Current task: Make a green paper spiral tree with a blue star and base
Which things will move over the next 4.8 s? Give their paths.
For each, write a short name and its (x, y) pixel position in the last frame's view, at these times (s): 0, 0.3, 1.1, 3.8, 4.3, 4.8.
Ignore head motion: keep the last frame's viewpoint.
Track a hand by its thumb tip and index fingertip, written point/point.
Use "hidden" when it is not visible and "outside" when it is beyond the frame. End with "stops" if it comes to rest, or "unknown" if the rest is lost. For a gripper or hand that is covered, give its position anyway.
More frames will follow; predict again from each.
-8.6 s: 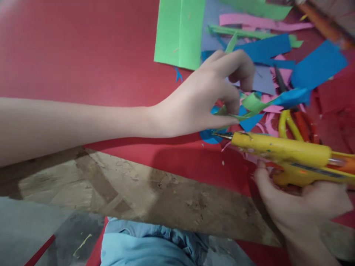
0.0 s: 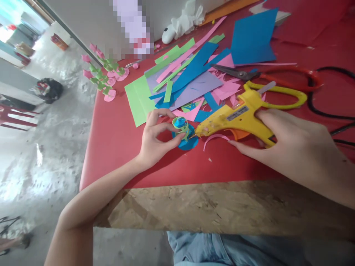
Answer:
yellow hot glue gun: (241, 117) (244, 115) (249, 114) (245, 112) (249, 113) (252, 113)
right hand: (233, 139)/(246, 116) (238, 135)/(249, 120) (241, 136)/(251, 128) (225, 144)/(260, 137) unknown

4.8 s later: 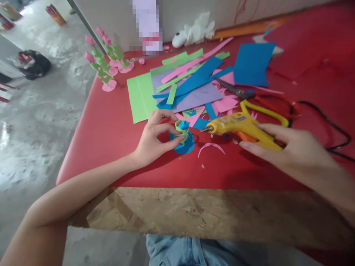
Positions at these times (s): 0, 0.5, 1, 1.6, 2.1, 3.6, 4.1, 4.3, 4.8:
yellow hot glue gun: (244, 129) (272, 111) (335, 61) (314, 82) stops
left hand: (183, 136)/(178, 138) (183, 136)/(179, 138) (183, 135)/(179, 138) (184, 136)/(179, 138) (185, 137)/(181, 138) (180, 142)/(176, 127) (184, 142)/(180, 128) stops
right hand: (239, 141)/(242, 132) (308, 95)/(277, 133) (332, 65)/outside (222, 112)/(220, 111) (184, 133)/(183, 128) (185, 133)/(182, 131) (185, 131)/(184, 132) (185, 131)/(184, 134) (185, 131)/(187, 132)

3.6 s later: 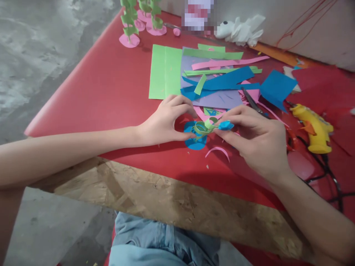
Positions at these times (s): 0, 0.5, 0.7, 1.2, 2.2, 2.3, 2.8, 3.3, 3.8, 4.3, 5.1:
left hand: (195, 136)/(196, 119) (198, 137)/(198, 122) (198, 137)/(198, 123) (199, 139)/(197, 124) (200, 140)/(199, 126) (201, 141)/(199, 126) (203, 140)/(202, 126) (202, 138)/(202, 126) (177, 123)/(197, 120) (176, 122)/(198, 122) (188, 131)/(196, 122)
right hand: (213, 129)/(212, 126) (213, 127)/(213, 128) (214, 128)/(213, 130) (213, 127)/(213, 129) (213, 128)/(215, 128) (213, 129)/(216, 129) (211, 130)/(213, 129) (212, 132)/(215, 132) (212, 135)/(216, 133) (213, 134)/(215, 131) (212, 136)/(216, 130)

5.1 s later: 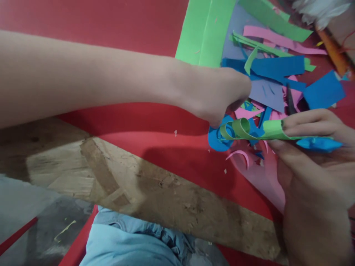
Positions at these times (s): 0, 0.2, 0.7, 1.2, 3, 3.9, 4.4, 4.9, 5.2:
left hand: (215, 121)/(225, 111) (214, 119)/(222, 111) (216, 122)/(226, 111) (218, 124)/(221, 109) (209, 125)/(226, 112) (217, 124)/(234, 118) (216, 122)/(233, 114) (222, 113)/(223, 116) (224, 110)/(219, 116)

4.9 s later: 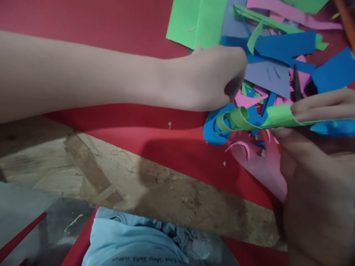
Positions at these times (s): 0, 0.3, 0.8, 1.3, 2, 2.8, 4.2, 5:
green paper spiral tree with blue tip and base: (254, 120) (253, 120) (264, 118) (276, 113) (286, 114) (281, 113) (259, 112) (259, 109)
left hand: (220, 101)/(221, 104) (222, 97)/(218, 104) (230, 88)/(218, 100) (236, 86)/(222, 98) (236, 85)/(222, 92) (227, 83)/(227, 93) (215, 109)/(222, 102) (215, 109)/(222, 102)

